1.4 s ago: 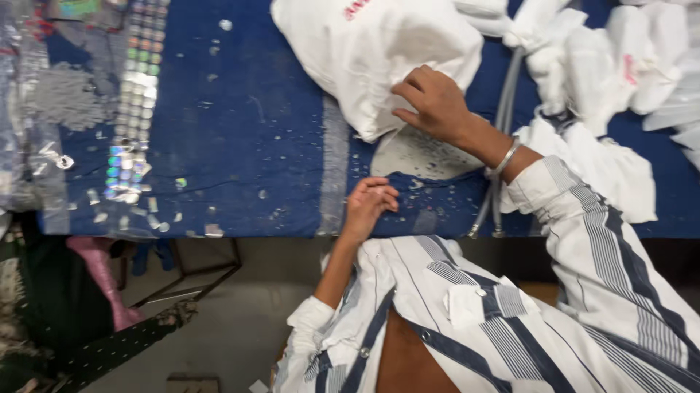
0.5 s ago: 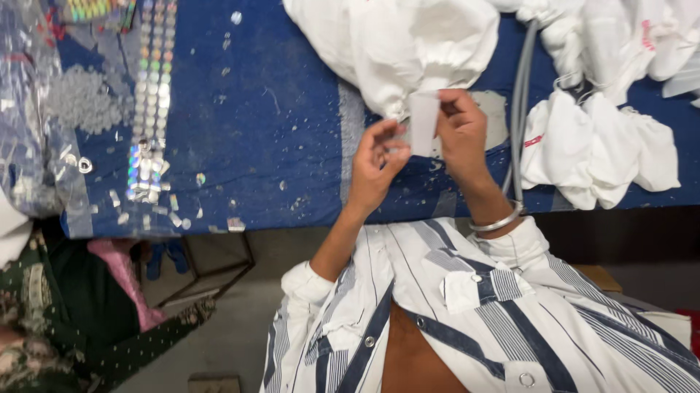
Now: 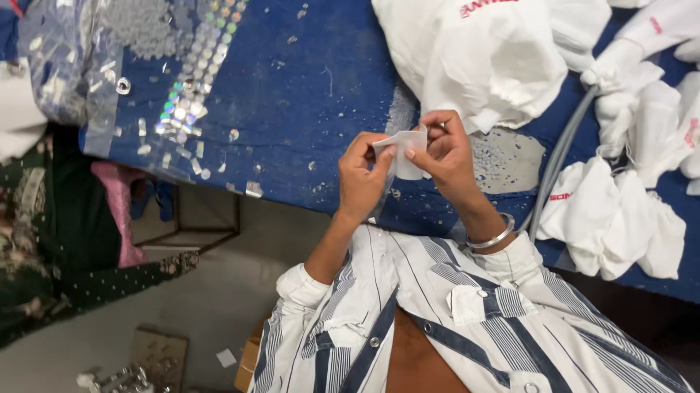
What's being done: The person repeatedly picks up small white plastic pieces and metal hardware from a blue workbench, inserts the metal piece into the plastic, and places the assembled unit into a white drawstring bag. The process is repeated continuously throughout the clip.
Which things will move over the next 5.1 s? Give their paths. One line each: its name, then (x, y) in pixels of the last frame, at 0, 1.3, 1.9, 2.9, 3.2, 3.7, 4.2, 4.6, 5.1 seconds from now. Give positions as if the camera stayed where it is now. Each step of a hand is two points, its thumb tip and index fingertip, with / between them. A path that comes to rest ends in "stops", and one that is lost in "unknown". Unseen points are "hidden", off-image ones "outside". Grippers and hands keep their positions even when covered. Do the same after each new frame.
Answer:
translucent white plastic sleeve: (402, 153) (370, 158) (340, 158) (269, 158) (277, 141) (295, 134) (355, 143) (462, 167) hidden
chrome angle valve: hidden (210, 87) (210, 87) (306, 89) (279, 163) (282, 150) (360, 153) hidden hidden
left hand: (390, 150)/(389, 143) (363, 165)/(353, 157) (306, 169)/(294, 147) (229, 144)/(251, 136) (239, 128)/(259, 115) (268, 123)/(286, 108) (334, 131)/(363, 130) (431, 167)/(456, 176) (458, 203)/(461, 201)
right hand: (410, 151)/(425, 125) (379, 173)/(386, 153) (359, 216)/(346, 160) (332, 94)/(339, 89) (332, 167)/(330, 152) (309, 167)/(316, 149) (357, 173)/(370, 114) (475, 175)/(478, 163) outside

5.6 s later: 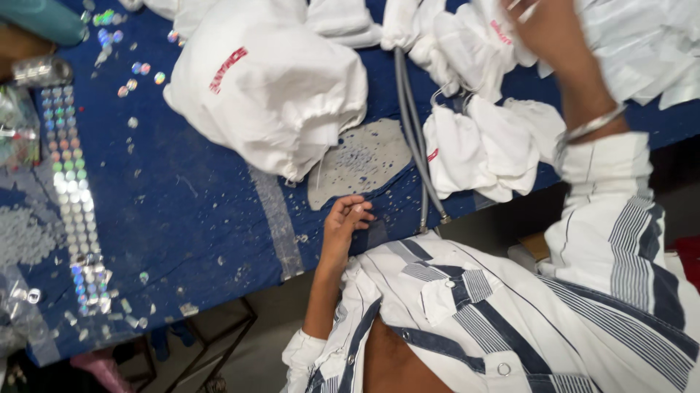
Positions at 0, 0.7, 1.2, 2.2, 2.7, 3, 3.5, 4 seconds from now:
translucent white plastic sleeve: hidden hidden hidden (369, 121) (396, 98) (386, 105) (361, 127) (307, 168)
translucent white plastic sleeve: hidden hidden hidden (332, 127) (344, 135) (323, 129) (313, 137) (320, 144)
left hand: (359, 207)/(362, 199) (312, 238)/(312, 230) (311, 237)/(313, 229) (325, 135)/(323, 134) (330, 140)/(332, 132) (326, 138)/(295, 124) (336, 157)/(316, 139) (290, 176)/(280, 169)
right hand: (500, 16)/(504, 5) (334, 126)/(321, 107) (333, 120)/(330, 116) (383, 98)/(386, 98) (423, 85)/(428, 85) (410, 93)/(415, 91) (381, 110)/(387, 105) (330, 161)/(333, 140)

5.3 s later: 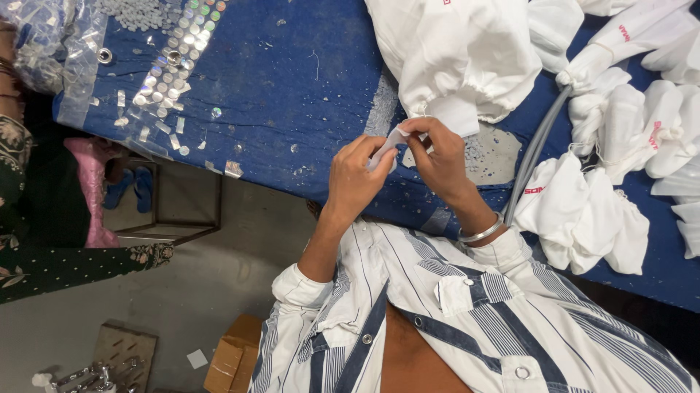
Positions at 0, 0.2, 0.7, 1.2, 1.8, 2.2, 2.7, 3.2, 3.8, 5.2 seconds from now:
translucent white plastic sleeve: (388, 146) (380, 141) (370, 168) (365, 153) (373, 144) (393, 129) (362, 176) (362, 185) (371, 177) (394, 167)
left hand: (393, 152)/(386, 144) (377, 145)/(372, 134) (350, 169)/(345, 162) (342, 175)/(345, 174) (316, 171)/(330, 165) (302, 241)/(300, 238) (348, 196)/(319, 172) (355, 169)/(341, 150) (368, 162)/(352, 150) (376, 152)/(388, 137)
right hand: (405, 134)/(408, 126) (406, 140)/(407, 132) (392, 167)/(378, 166) (407, 158)/(364, 135) (428, 157)/(376, 129) (452, 152)/(399, 114) (409, 224)/(361, 176) (395, 247)/(357, 191) (395, 237)/(370, 188) (405, 212)/(395, 181)

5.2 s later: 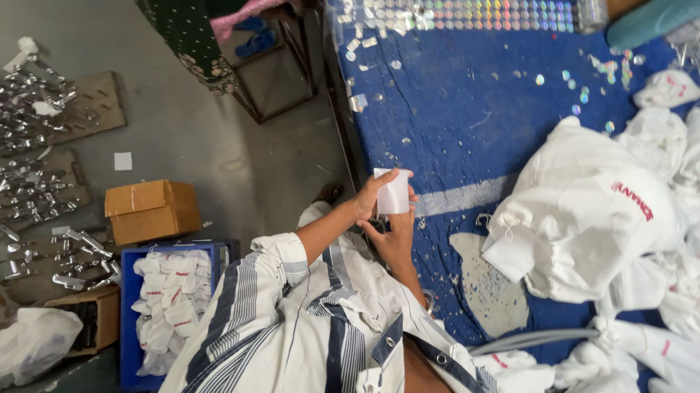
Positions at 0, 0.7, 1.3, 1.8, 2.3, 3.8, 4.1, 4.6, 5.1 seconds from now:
translucent white plastic sleeve: (392, 191) (374, 169) (370, 155) (374, 155) (389, 161) (366, 116) (338, 112) (356, 87) (373, 90)
chrome angle valve: hidden hidden hidden hidden hidden hidden (428, 44) (426, 81) (375, 99)
left hand: (395, 167)/(411, 172) (376, 143)/(394, 146) (372, 125)/(395, 136) (379, 131)/(400, 140) (400, 140)/(416, 151) (366, 92)/(388, 98) (340, 86)/(363, 94) (354, 48)/(372, 68) (375, 59)/(387, 75)
right hand: (360, 223)/(382, 197) (386, 202)/(384, 204) (381, 186)/(381, 190) (377, 186)/(382, 190) (388, 194)/(393, 198) (384, 152)/(372, 161) (406, 103)/(404, 103) (425, 88)/(434, 80) (369, 105)/(389, 109)

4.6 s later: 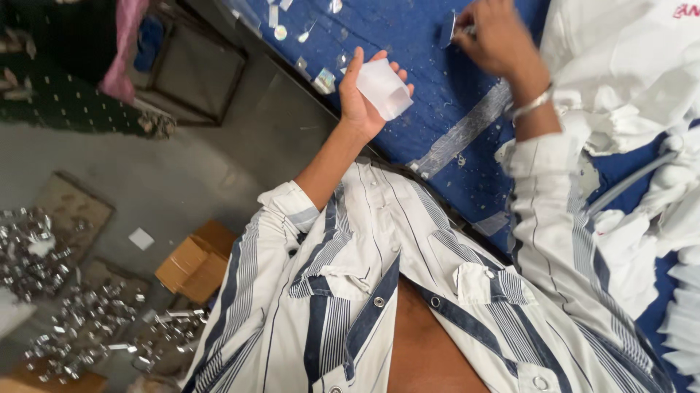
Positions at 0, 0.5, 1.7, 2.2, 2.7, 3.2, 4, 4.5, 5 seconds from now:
translucent white plastic sleeve: (382, 88) (399, 77) (540, 197) hidden hidden hidden hidden hidden hidden
chrome angle valve: (459, 29) (423, 95) hidden hidden hidden hidden hidden hidden hidden
left hand: (357, 50)/(384, 53) (385, 45)/(402, 48) (542, 191)/(541, 213) (522, 227)/(520, 222) (518, 217)/(515, 214) (480, 201)/(484, 187) (446, 177)/(451, 166) (476, 184)/(469, 182) (490, 169)/(482, 168)
right hand: (456, 35)/(464, 19) (416, 103)/(437, 90) (551, 205)/(557, 207) unknown

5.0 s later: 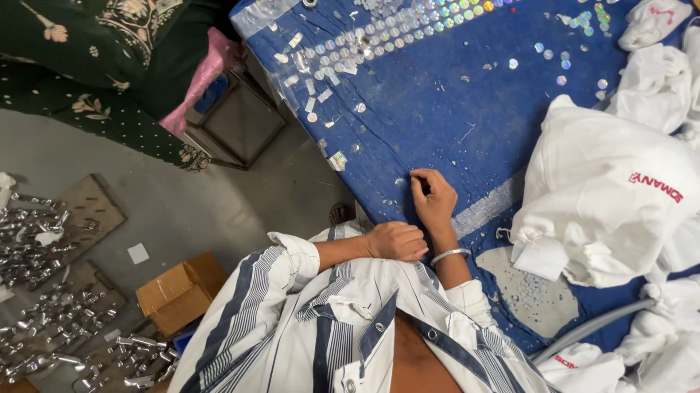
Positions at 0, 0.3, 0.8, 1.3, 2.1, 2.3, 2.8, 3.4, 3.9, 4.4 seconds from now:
translucent white plastic sleeve: (540, 258) (540, 258) (540, 258) (540, 258) (537, 228) (537, 227) (552, 234) (568, 238) (558, 235) (560, 228)
left hand: (424, 249)/(417, 246) (427, 246)/(416, 244) (429, 245)/(419, 243) (418, 222)/(412, 221) (429, 228)/(427, 223) (450, 236)/(458, 224) (498, 248)/(525, 217) (502, 248)/(541, 211) (509, 249)/(551, 207) (513, 246)/(549, 197)
right hand: (415, 176)/(414, 172) (415, 175)/(414, 171) (418, 172)/(418, 169) (460, 222)/(465, 217) (519, 228)/(529, 229) (525, 228)/(529, 228) (554, 236)/(552, 236) (569, 237)/(589, 252) (568, 238)/(575, 236) (563, 234)/(563, 250)

